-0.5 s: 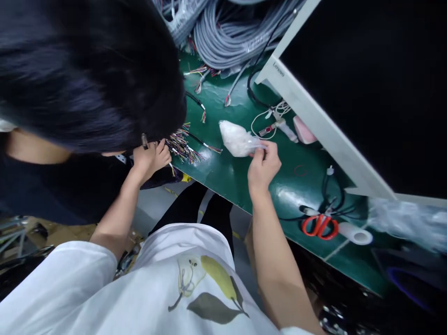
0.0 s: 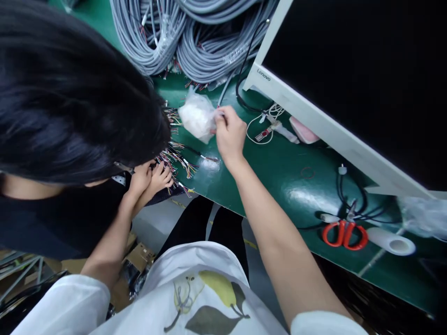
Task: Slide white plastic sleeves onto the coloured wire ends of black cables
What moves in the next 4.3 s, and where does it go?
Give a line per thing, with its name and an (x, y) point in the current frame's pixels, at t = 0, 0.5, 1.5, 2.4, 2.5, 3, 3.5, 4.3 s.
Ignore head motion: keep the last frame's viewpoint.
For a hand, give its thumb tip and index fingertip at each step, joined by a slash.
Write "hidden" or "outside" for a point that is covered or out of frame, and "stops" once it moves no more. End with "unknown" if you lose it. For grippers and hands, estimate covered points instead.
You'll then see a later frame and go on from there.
clear bag of white plastic sleeves: (198, 116) (135, 89) (178, 72) (182, 80) (182, 81) (178, 81) (177, 84) (146, 97)
small coiled black cable: hidden (135, 73) (133, 81) (141, 90) (143, 92) (139, 99) stops
left hand: (150, 167)/(156, 164) (160, 167)/(171, 166) (165, 145)/(177, 147) (159, 98)/(159, 89) (152, 85)/(152, 76) (144, 94)/(146, 98) unknown
right hand: (218, 110)/(211, 114) (147, 89)/(147, 95) (196, 65)/(188, 70) (198, 78)/(194, 78) (199, 80)/(195, 78) (193, 83)/(188, 78) (183, 88)/(182, 79) (158, 88)/(154, 86)

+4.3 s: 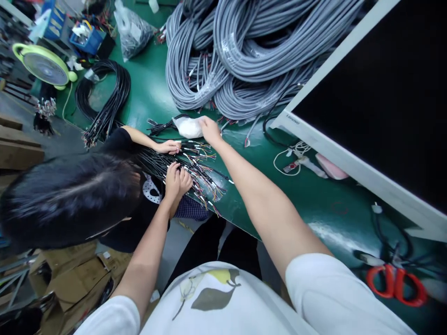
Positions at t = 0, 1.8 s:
left hand: (178, 168)/(180, 165) (310, 284)/(305, 271)
right hand: (199, 120)/(195, 119) outside

